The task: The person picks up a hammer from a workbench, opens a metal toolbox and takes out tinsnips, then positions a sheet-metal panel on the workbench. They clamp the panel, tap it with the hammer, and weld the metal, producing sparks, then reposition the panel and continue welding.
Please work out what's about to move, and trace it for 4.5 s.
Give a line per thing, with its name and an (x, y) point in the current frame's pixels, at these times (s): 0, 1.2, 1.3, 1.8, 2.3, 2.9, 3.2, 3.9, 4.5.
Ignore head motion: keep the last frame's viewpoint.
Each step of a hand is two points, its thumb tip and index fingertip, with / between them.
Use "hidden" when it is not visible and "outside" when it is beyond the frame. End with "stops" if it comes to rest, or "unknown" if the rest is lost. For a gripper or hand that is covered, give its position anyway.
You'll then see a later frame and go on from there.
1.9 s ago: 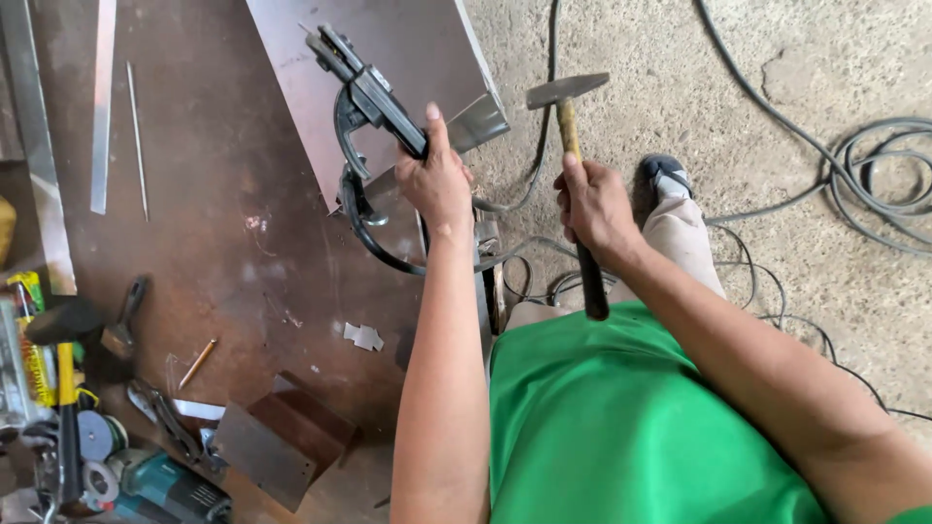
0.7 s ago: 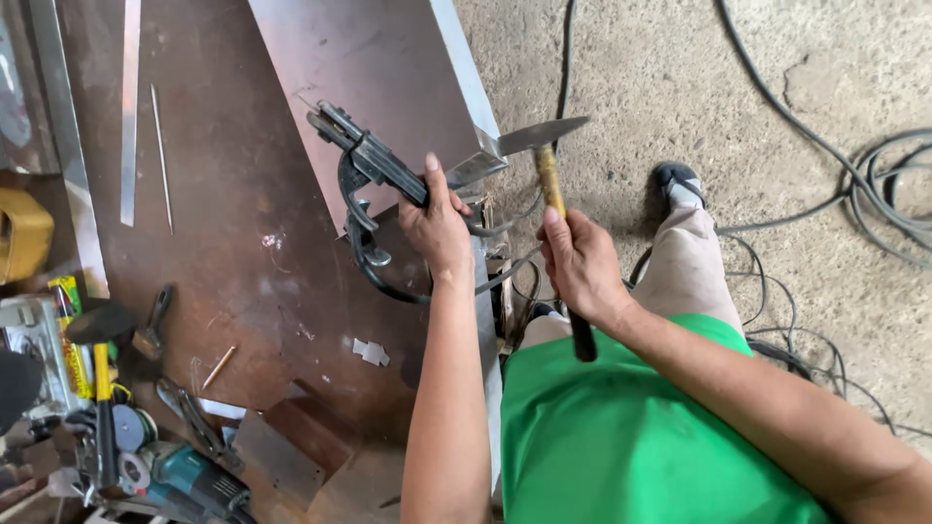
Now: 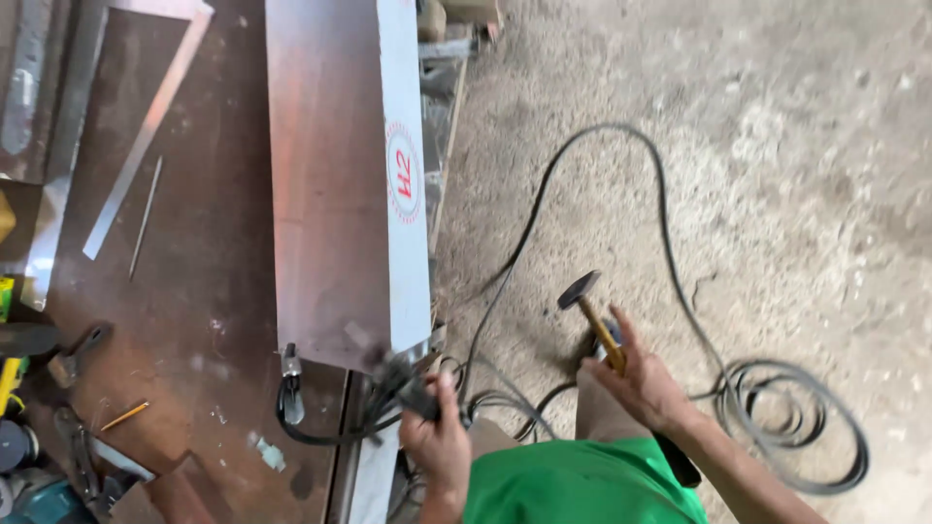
hammer with yellow and black handle: (615, 357) outside outside outside outside outside outside outside outside
black welding electrode holder: (408, 390) outside outside outside outside outside outside outside outside
long folded sheet-metal trough: (347, 175) (347, 175) (347, 175) (347, 175) outside outside outside outside outside
left hand: (448, 378)/(451, 384) outside outside outside outside outside outside outside outside
right hand: (593, 365)/(614, 306) outside outside outside outside outside outside outside outside

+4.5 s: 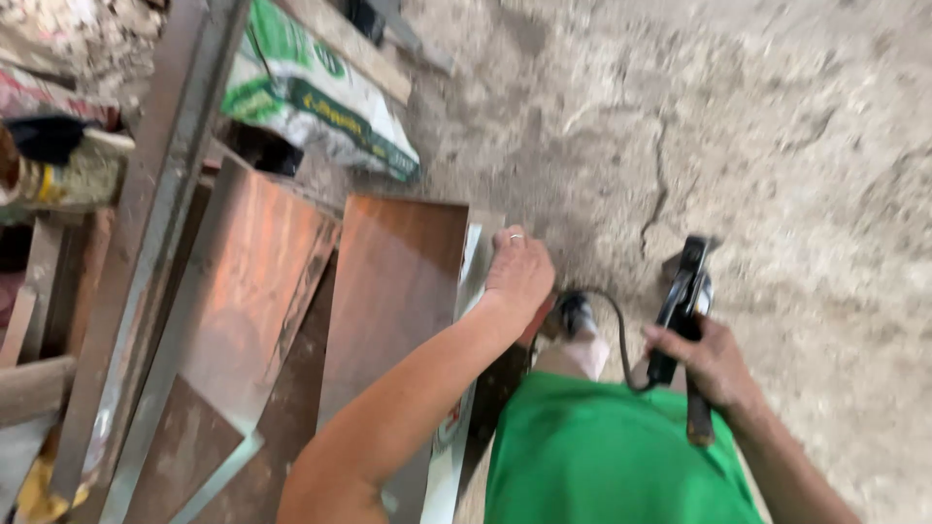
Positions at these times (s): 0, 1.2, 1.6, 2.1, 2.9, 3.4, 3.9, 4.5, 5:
hammer with yellow and black handle: (698, 342) (617, 273) (629, 256) (645, 252) (467, 307) (548, 236) (563, 199) (446, 161) (422, 169)
black welding electrode holder: (680, 309) (607, 245) (612, 222) (612, 238) (354, 398) (406, 460) (502, 413) stops
long folded sheet-metal trough: (390, 357) (369, 416) (372, 414) (403, 420) (403, 420) (403, 420) (403, 420) (403, 420) (425, 307)
left hand: (534, 252)/(526, 248) (479, 189)/(473, 219) (451, 196)/(464, 230) (497, 222)/(490, 229) (389, 402)/(372, 384) (432, 470)/(434, 460) outside (517, 288)/(534, 285) (467, 289)/(494, 275)
right hand: (625, 336)/(652, 341) (565, 310)/(593, 302) (581, 298)/(611, 289) (599, 312)/(634, 274) (468, 381)/(450, 345) (549, 287)/(538, 272) (583, 229)/(552, 187) (439, 181)/(432, 182) (434, 203)/(437, 194)

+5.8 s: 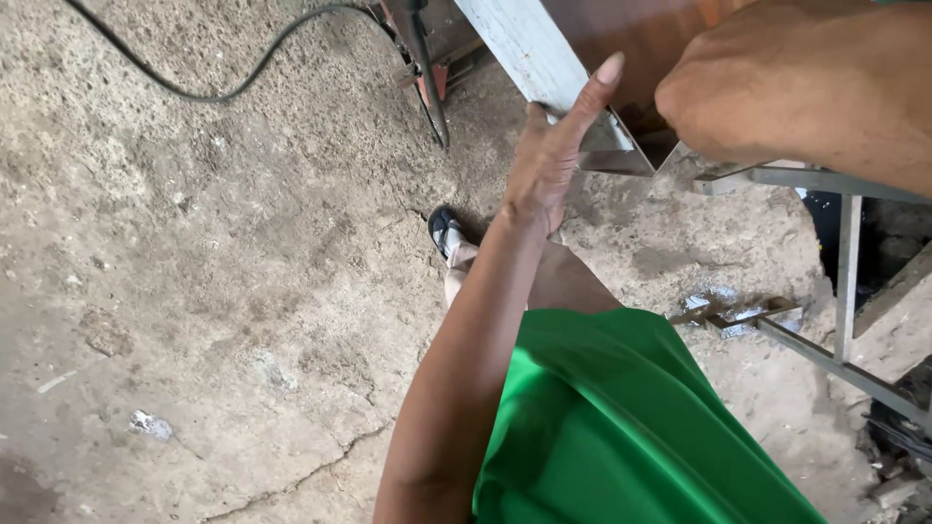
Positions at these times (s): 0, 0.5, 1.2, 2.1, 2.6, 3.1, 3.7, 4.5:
hammer with yellow and black handle: hidden hidden hidden hidden (688, 89) (707, 84) (697, 94) (700, 73)
long folded sheet-metal trough: (590, 51) (580, 32) (585, 25) (590, 32) (596, 35) (614, 37) (603, 41) (608, 42)
left hand: (609, 92)/(532, 99) (604, 83)/(539, 91) (541, 120)/(553, 123) (609, 92)/(563, 84) (605, 78)/(564, 86) (608, 189)/(569, 145) (623, 194)/(581, 156) (654, 128)/(547, 97)
right hand: (734, 123)/(750, 140) (734, 95)/(773, 120) (757, 92)/(778, 113) (763, 122)/(781, 133) (735, 101)/(742, 117) (753, 90)/(748, 75) (775, 69)/(793, 83) (755, 49)/(778, 59)

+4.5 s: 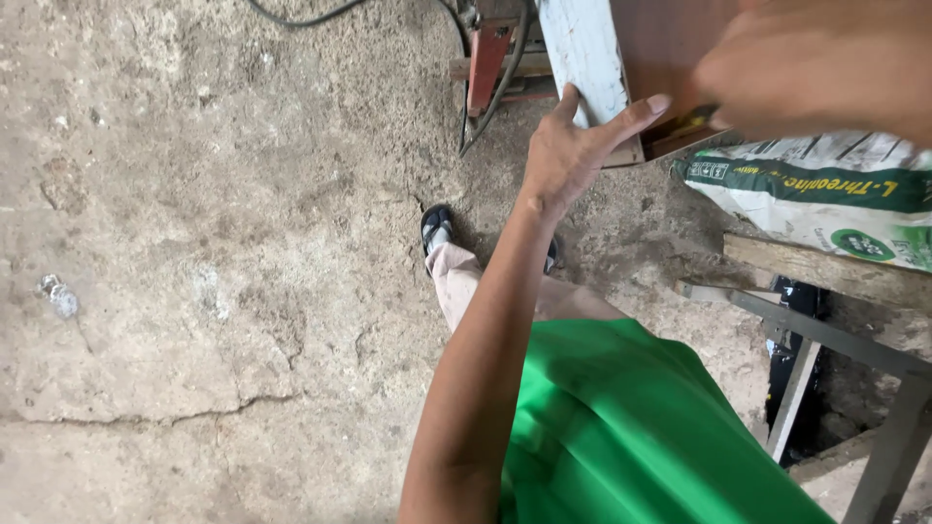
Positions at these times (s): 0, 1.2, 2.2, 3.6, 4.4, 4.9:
hammer with yellow and black handle: (702, 118) (700, 11) stops
black welding electrode holder: hidden outside (483, 214) (546, 172) (548, 224) (568, 224)
long folded sheet-metal trough: (633, 58) outside outside outside outside outside
left hand: (642, 113)/(566, 96) outside (658, 173)/(644, 191) (611, 194)/(614, 123) (645, 211)/(632, 178) (616, 175)/(619, 158)
right hand: (753, 110)/(770, 130) (525, 73)/(577, 41) (469, 164)/(470, 207) (588, 15)/(556, 116) (637, 82)/(570, 163) (604, 80)/(578, 143)

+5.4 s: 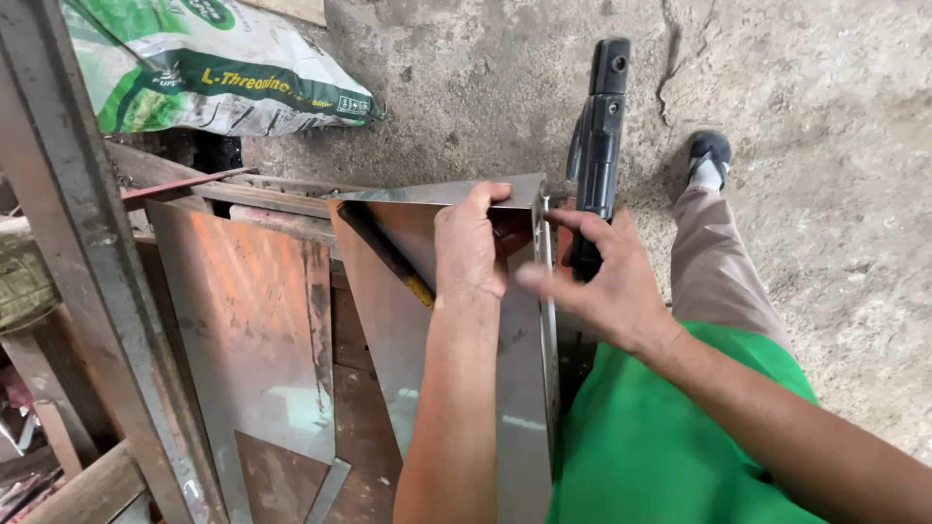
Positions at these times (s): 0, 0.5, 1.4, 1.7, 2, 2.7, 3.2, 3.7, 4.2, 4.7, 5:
black welding electrode holder: (599, 146) (583, 143) (608, 242) (600, 243) (598, 243) (592, 250) (612, 238) (615, 223) (648, 123) (627, 139) (619, 151)
long folded sheet-metal trough: (488, 378) (506, 376) (535, 373) (536, 373) (545, 371) (511, 378) (516, 376) (519, 386) (510, 397) (504, 412) (500, 395)
left hand: (508, 182)/(499, 199) (500, 184)/(493, 198) (499, 188)/(491, 189) (501, 189)/(495, 191) (515, 179)/(505, 187) (470, 204)/(472, 213) (491, 176)/(477, 196) (502, 174)/(497, 191) (501, 176)/(493, 192) (513, 176)/(498, 190) (503, 178)/(499, 194)
right hand: (533, 271)/(553, 212) (563, 235)/(545, 172) (616, 281)/(621, 297) (608, 287)/(617, 291) (607, 287)/(613, 293) (604, 288)/(611, 290) (618, 284)/(624, 296) (613, 277)/(628, 231) (527, 268)/(580, 188) (533, 260)/(589, 216) (554, 247)/(551, 191)

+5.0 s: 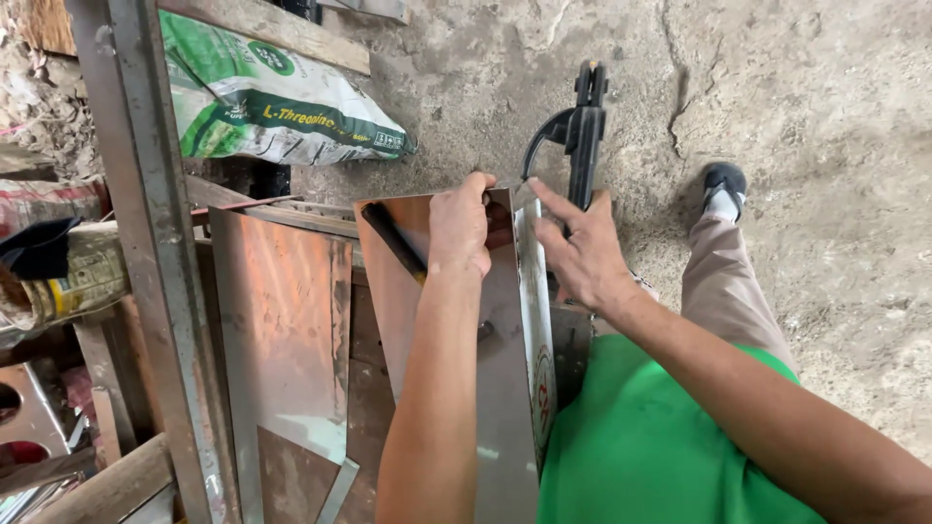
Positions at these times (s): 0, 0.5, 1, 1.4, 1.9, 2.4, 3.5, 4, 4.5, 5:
black welding electrode holder: (584, 146) (642, 169) (592, 246) (586, 245) (582, 249) (588, 240) (631, 233) (668, 226) (859, 186) (896, 227)
long folded sheet-metal trough: (488, 371) (489, 376) (500, 369) (499, 365) (501, 369) (494, 368) (493, 379) (459, 395) (475, 369) (495, 380)
left hand: (494, 177)/(493, 192) (490, 179)/(488, 199) (491, 177)/(487, 199) (492, 177)/(487, 198) (488, 180)/(485, 198) (475, 191)/(475, 206) (496, 174)/(495, 189) (498, 172)/(501, 180) (480, 182)/(493, 206) (479, 183)/(491, 195)
right hand: (531, 228)/(530, 182) (612, 237)/(660, 156) (596, 293)/(607, 302) (595, 289)/(603, 298) (589, 295)/(599, 302) (592, 285)/(601, 296) (612, 289)/(647, 243) (627, 287)/(655, 252) (811, 241)/(830, 232) (845, 257)/(861, 253)

